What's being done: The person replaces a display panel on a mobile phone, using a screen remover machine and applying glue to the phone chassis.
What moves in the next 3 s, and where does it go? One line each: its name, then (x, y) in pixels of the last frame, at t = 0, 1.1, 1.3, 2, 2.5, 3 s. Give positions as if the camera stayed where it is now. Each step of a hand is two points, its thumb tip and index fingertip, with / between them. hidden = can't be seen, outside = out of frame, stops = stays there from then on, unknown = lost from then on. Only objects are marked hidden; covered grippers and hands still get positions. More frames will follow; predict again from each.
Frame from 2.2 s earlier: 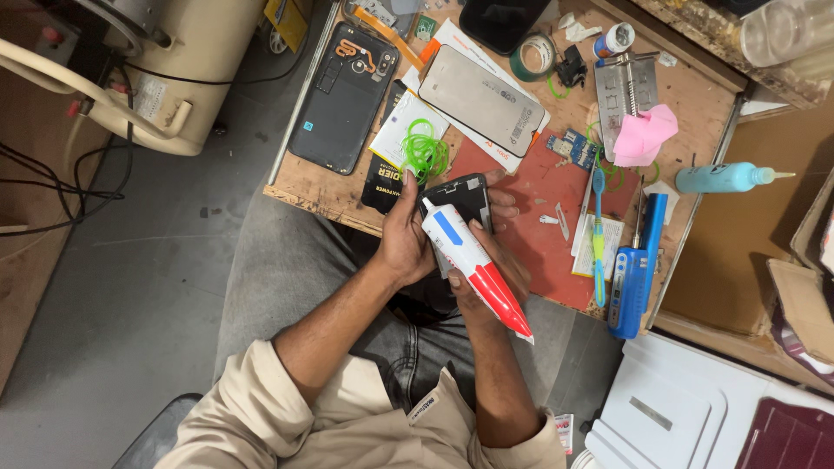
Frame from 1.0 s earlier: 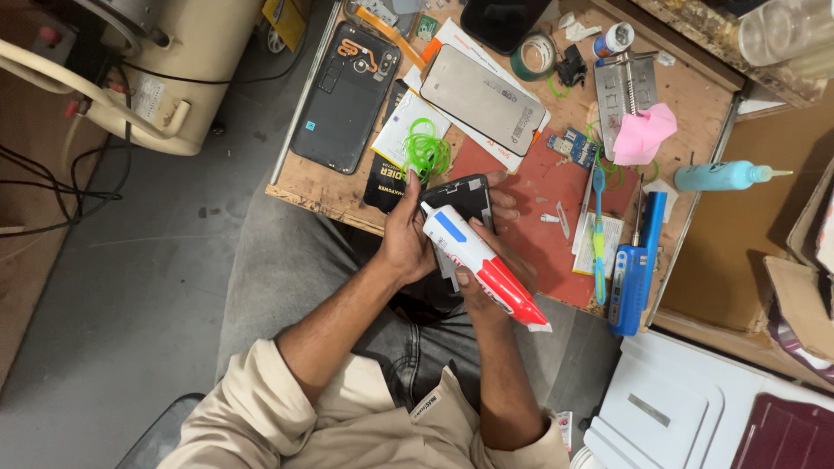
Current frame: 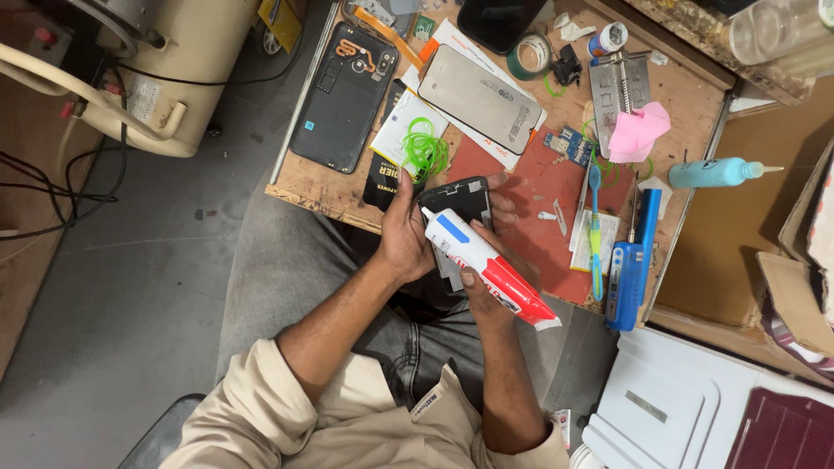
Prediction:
red and white glue tube: (487, 267) (491, 268) (493, 268) (495, 273) (498, 278) (498, 282)
left hand: (400, 170)/(473, 179) (404, 170)/(478, 181) (405, 170)/(477, 179) (404, 168)/(478, 176) (404, 168)/(487, 186) (403, 168)/(492, 189)
right hand: (463, 266)/(477, 228) (467, 267)/(482, 225) (468, 267)/(482, 225) (471, 274)/(483, 234) (473, 278)/(485, 239) (476, 281)/(485, 247)

